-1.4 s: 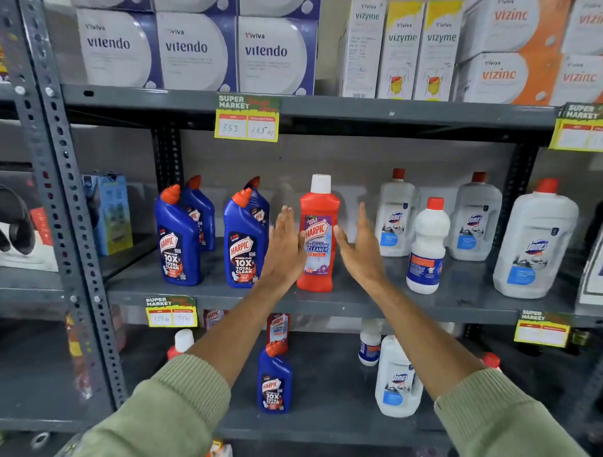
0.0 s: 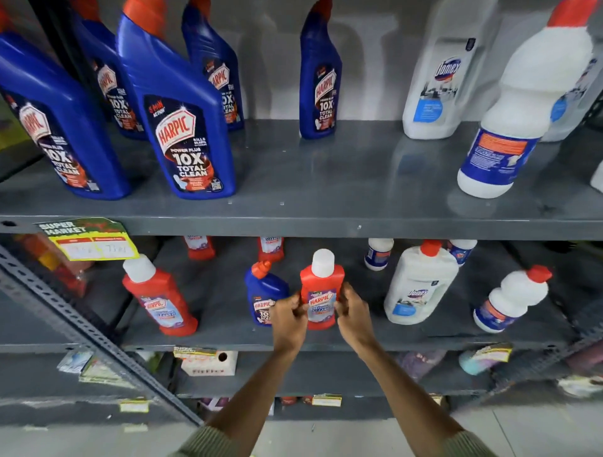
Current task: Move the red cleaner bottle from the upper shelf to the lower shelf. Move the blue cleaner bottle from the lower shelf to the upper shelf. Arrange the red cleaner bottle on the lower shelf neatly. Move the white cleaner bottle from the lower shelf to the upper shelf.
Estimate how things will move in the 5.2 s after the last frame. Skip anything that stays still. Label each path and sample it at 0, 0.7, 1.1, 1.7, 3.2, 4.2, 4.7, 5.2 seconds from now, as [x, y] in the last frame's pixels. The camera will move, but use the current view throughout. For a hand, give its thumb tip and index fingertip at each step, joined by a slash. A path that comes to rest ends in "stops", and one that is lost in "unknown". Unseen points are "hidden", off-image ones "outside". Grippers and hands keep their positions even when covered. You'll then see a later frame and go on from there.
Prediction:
red Harpic bottle with white cap: [321, 293] [324, 290] [324, 290] [324, 290] [296, 293] [285, 295] stops
blue Harpic bottle with orange cap: [265, 297] [265, 297] [260, 299] [297, 97] [314, 111] stops
large white Domex bottle: [419, 284] [419, 284] [419, 284] [419, 284] [419, 284] [419, 284] [432, 291] [515, 188]
left hand: [299, 311]/[308, 314] [247, 308]/[230, 295] [240, 315]/[249, 309] [264, 120]/[261, 124] [278, 301]/[283, 302] [377, 299]/[364, 274] [426, 293]/[421, 276] [500, 188]/[499, 145]
right hand: [335, 301]/[330, 290] [289, 324]/[296, 300] [275, 308]/[279, 290] [333, 119]/[334, 78] [306, 300]/[308, 287] [415, 289]/[420, 285] [443, 300]/[451, 276] [538, 187]/[557, 116]

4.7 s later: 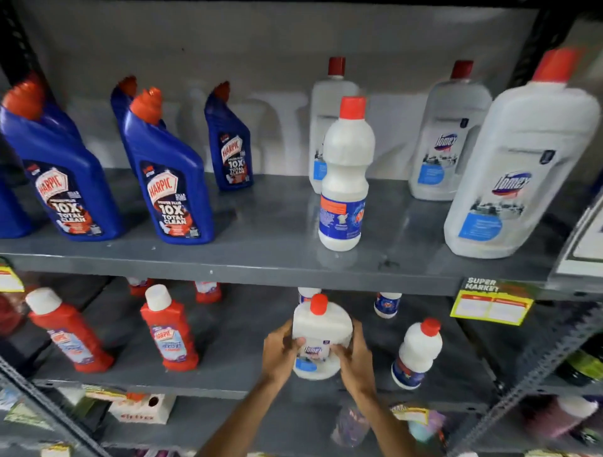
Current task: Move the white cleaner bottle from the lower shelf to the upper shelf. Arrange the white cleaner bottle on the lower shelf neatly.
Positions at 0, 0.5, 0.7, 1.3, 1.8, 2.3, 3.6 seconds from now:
large white Domex bottle: [319, 339] [241, 247] [248, 176] [245, 164] stops
small contoured white bottle with red cap: [345, 177] [345, 177] [345, 177] [345, 177] [345, 181] [321, 326] [303, 350]
left hand: [304, 341]/[307, 324] [204, 247]/[211, 213] [214, 156]/[217, 149] [243, 160]/[210, 123] [341, 191]/[341, 198] [316, 345]/[318, 326] [277, 337]/[268, 309]
right hand: [331, 349]/[337, 325] [281, 247]/[274, 193] [281, 158]/[275, 120] [330, 136]/[355, 94] [351, 191]/[344, 181] [323, 341]/[325, 312] [318, 318]/[324, 298]

